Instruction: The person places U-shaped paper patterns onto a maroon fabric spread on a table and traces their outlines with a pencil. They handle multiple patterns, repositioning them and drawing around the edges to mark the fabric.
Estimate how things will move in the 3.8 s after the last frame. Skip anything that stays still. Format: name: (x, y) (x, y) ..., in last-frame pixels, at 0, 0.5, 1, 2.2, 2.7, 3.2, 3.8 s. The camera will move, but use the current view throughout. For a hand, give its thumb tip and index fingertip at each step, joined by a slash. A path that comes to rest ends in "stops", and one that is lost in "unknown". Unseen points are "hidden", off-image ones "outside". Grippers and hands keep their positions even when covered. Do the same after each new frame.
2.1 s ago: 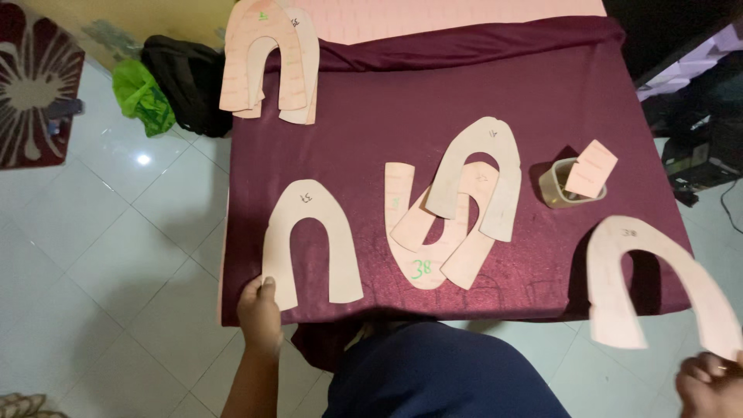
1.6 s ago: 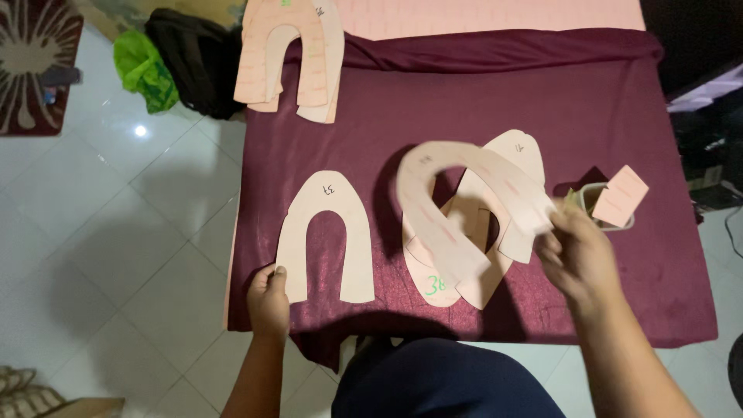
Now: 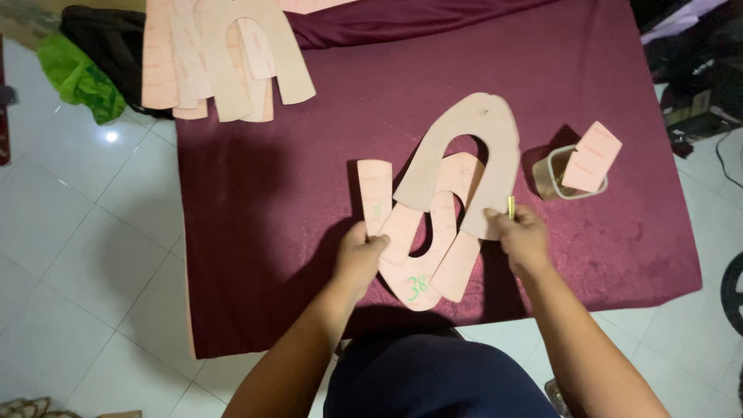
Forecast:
U-shaped paper pattern marked 41: (474, 123) (479, 123) (491, 255) (403, 256) (403, 255) (398, 257) (395, 255)
U-shaped paper pattern with green 38: (411, 276) (265, 87) (272, 75) hidden hidden hidden hidden
peach U-shaped paper pattern: (453, 182) (246, 56) (252, 69) hidden hidden hidden hidden
thin gold pencil: (511, 209) (552, 212) (609, 217) (451, 227) (451, 224) (476, 220) (455, 220)
left hand: (384, 231)/(378, 218) (231, 99)/(217, 90) (398, 292)/(397, 259) (359, 258)/(350, 227) (360, 258)/(351, 229) (362, 262)/(348, 229) (355, 256)/(345, 229)
right hand: (486, 204)/(497, 202) (543, 229)/(540, 224) (573, 208)/(599, 202) (427, 238)/(440, 228) (428, 234)/(441, 226) (457, 217)/(454, 211) (446, 230)/(433, 211)

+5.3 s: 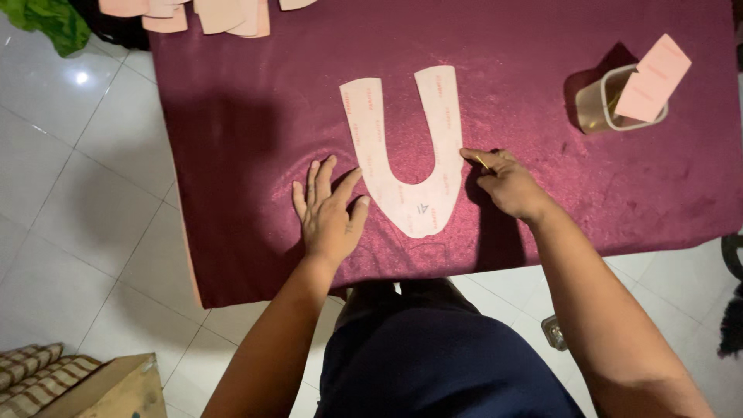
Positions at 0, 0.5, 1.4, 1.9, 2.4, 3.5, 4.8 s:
thin gold pencil: (483, 163) (479, 165) (465, 87) stops
left hand: (365, 201)/(358, 171) (356, 200)/(358, 176) (397, 216)/(372, 179) (396, 217)/(372, 182) (389, 208)/(374, 181) (385, 206)/(363, 164) (376, 204)/(362, 168)
right hand: (480, 184)/(461, 153) (476, 186)/(458, 156) (451, 108)/(462, 68) (452, 111)/(456, 71) (451, 112)/(452, 71) (456, 116)/(451, 68) (457, 115)/(447, 70)

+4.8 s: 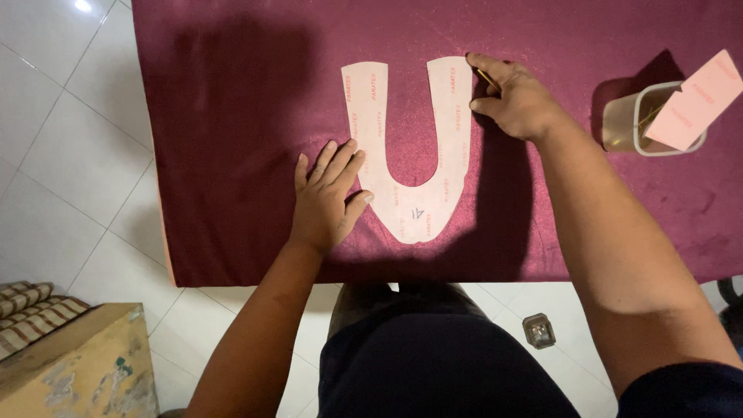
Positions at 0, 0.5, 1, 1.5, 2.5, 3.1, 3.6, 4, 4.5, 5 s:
U-shaped paper pattern marked 41: (412, 199) (411, 199) (413, 196) (419, 192) (444, 193) (440, 187) (433, 193) (433, 194) (428, 196) (424, 198)
thin gold pencil: (484, 78) (496, 109) (471, 166) (475, 154) (372, 138) (371, 130) (357, 65) (361, 51) (357, 53) (387, 58)
left hand: (370, 196)/(360, 155) (368, 194)/(358, 154) (370, 189)/(365, 151) (385, 200)/(381, 168) (419, 201)/(396, 172) (411, 190)/(398, 165) (393, 150)/(369, 127) (375, 181)/(377, 119) (371, 180)/(379, 120) (360, 174)/(373, 112)
right hand: (471, 108)/(467, 55) (472, 128)/(478, 97) (451, 187)/(473, 144) (457, 169)/(466, 145) (369, 150)/(372, 147) (371, 116)/(370, 112) (352, 67)/(358, 60) (353, 50)/(357, 45) (355, 46)/(359, 37) (377, 61)/(377, 53)

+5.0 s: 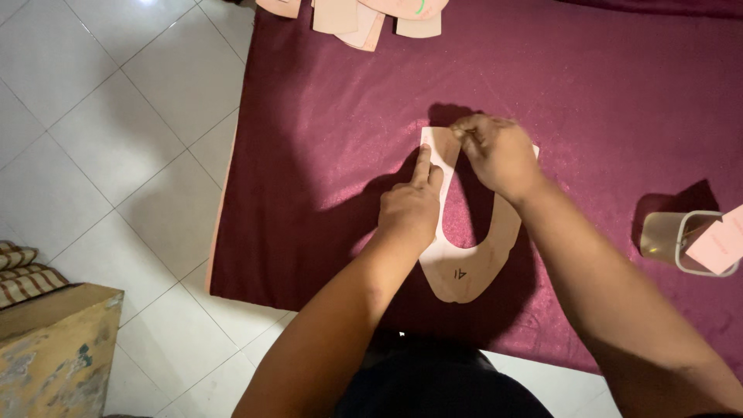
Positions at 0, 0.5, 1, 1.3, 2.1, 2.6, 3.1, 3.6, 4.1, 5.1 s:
thin gold pencil: (462, 130) (466, 130) (474, 131) (463, 174) (460, 188) (473, 139) (473, 135) (460, 183) (453, 222) (463, 247)
left hand: (407, 223)/(430, 170) (414, 234)/(436, 157) (413, 236)/(437, 157) (419, 239)/(438, 160) (420, 240)/(437, 162) (417, 243)/(436, 161) (419, 241)/(436, 160) (420, 244)/(436, 161) (420, 240)/(436, 157) (427, 243)/(436, 157)
right hand: (453, 130)/(454, 123) (463, 133)/(466, 128) (474, 132)/(477, 127) (462, 173)/(463, 170) (454, 189)/(459, 179) (472, 137)/(477, 132) (472, 133)/(476, 130) (459, 182)/(461, 173) (457, 225)/(456, 215) (464, 254)/(461, 241)

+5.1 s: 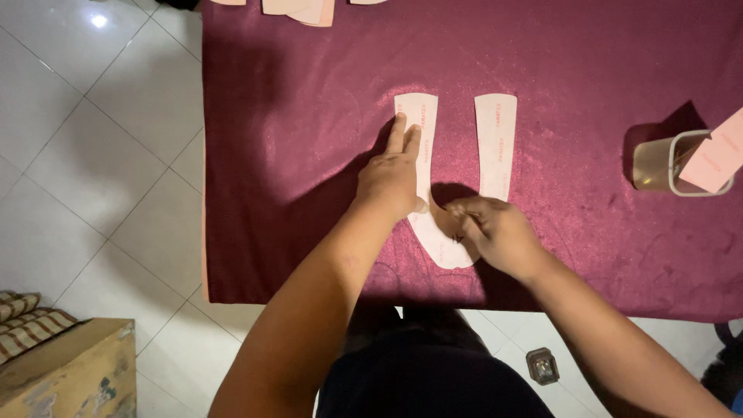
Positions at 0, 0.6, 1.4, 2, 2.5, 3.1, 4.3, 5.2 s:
thin gold pencil: (455, 211) (489, 215) (503, 206) (450, 213) (500, 179) (493, 178) (487, 94) (495, 101)
left hand: (418, 213)/(412, 124) (417, 214)/(409, 125) (414, 216)/(408, 125) (414, 215)/(409, 125) (407, 215)/(406, 126) (399, 184)/(402, 130) (417, 179)/(462, 124) (419, 186)/(462, 125)
right hand: (457, 218)/(452, 206) (474, 216)/(474, 208) (491, 207)/(489, 206) (456, 221)/(453, 213) (490, 181)/(489, 180) (486, 172)/(484, 171) (476, 99)/(470, 97) (487, 102)/(482, 94)

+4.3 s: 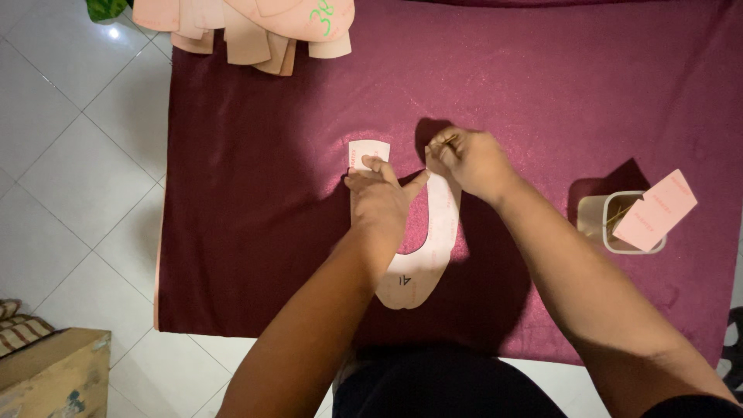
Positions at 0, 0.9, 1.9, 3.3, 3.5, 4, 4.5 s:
thin gold pencil: (446, 142) (453, 149) (478, 154) (467, 232) (469, 217) (466, 246) (468, 244)
left hand: (379, 217)/(424, 167) (381, 223)/(424, 168) (370, 222)/(424, 169) (365, 215)/(423, 167) (365, 214)/(424, 166) (373, 216)/(425, 165) (371, 210)/(425, 164)
right hand: (436, 146)/(431, 144) (446, 150)/(442, 142) (468, 157)/(469, 150) (463, 229)/(466, 227) (465, 221)/(467, 217) (462, 254)/(464, 247) (459, 255)/(460, 251)

